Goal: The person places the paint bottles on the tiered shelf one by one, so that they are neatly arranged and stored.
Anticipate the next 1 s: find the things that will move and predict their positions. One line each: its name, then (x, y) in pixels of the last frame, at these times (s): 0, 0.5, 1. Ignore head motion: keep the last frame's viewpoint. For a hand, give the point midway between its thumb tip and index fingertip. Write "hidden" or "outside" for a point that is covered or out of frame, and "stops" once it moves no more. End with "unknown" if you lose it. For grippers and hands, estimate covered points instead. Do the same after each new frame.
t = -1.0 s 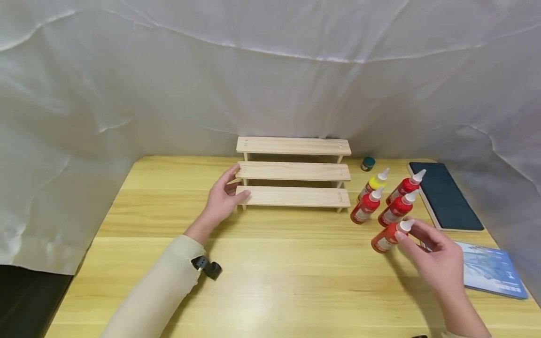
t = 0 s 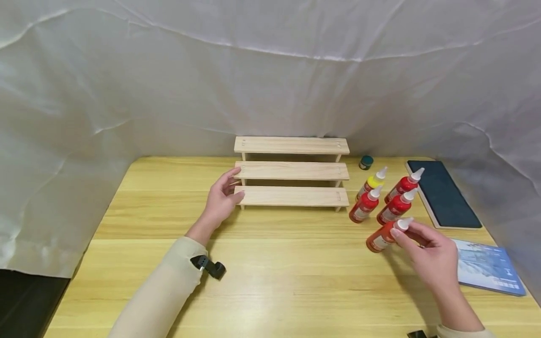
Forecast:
orange-red paint bottle: (386, 236) (377, 227) (362, 207)
right hand: (399, 226) (391, 217) (377, 197)

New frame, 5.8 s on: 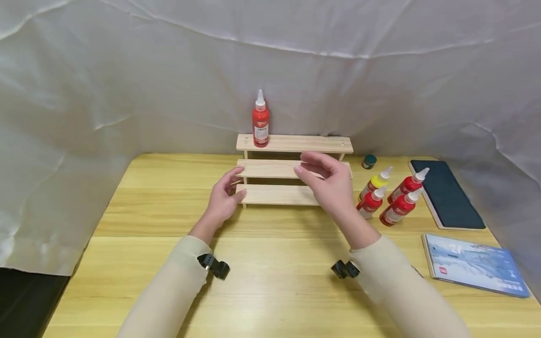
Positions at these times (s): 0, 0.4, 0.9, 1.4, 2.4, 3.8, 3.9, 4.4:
red paint bottle: (369, 204) (369, 204) (369, 204) (369, 204) (366, 208) (374, 188) (372, 184) (365, 160)
right hand: (301, 161) (330, 185) (377, 205) (387, 196) (375, 197) (385, 179) (383, 173) (378, 148)

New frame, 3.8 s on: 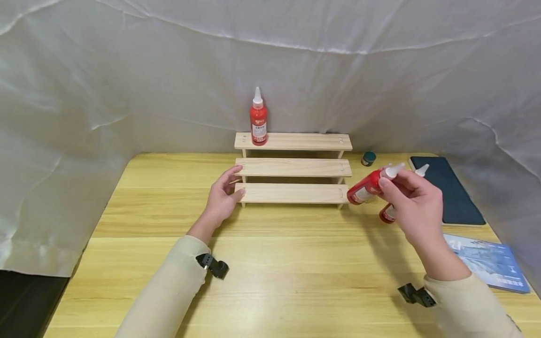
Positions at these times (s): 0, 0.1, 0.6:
red paint bottle: (369, 186) (367, 183) (361, 157)
right hand: (384, 176) (382, 171) (377, 145)

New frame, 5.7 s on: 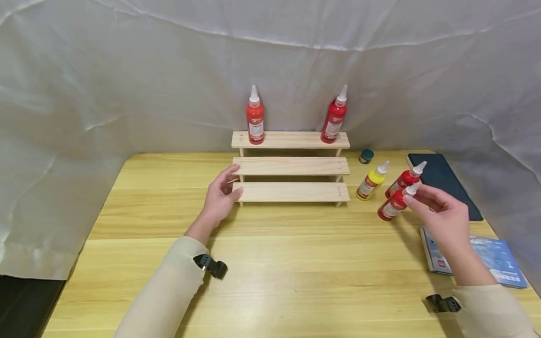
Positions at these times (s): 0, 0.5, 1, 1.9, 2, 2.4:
red paint bottle: (396, 204) (395, 204) (396, 203) (371, 188) (366, 185) (350, 166)
right hand: (413, 191) (409, 193) (411, 193) (387, 178) (382, 174) (364, 154)

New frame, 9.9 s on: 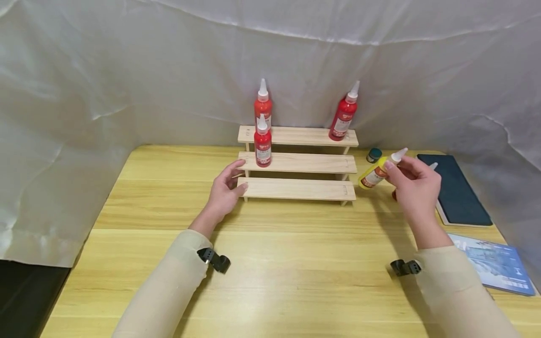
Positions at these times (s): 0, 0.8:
yellow paint bottle: (379, 171) (360, 150)
right hand: (391, 159) (373, 134)

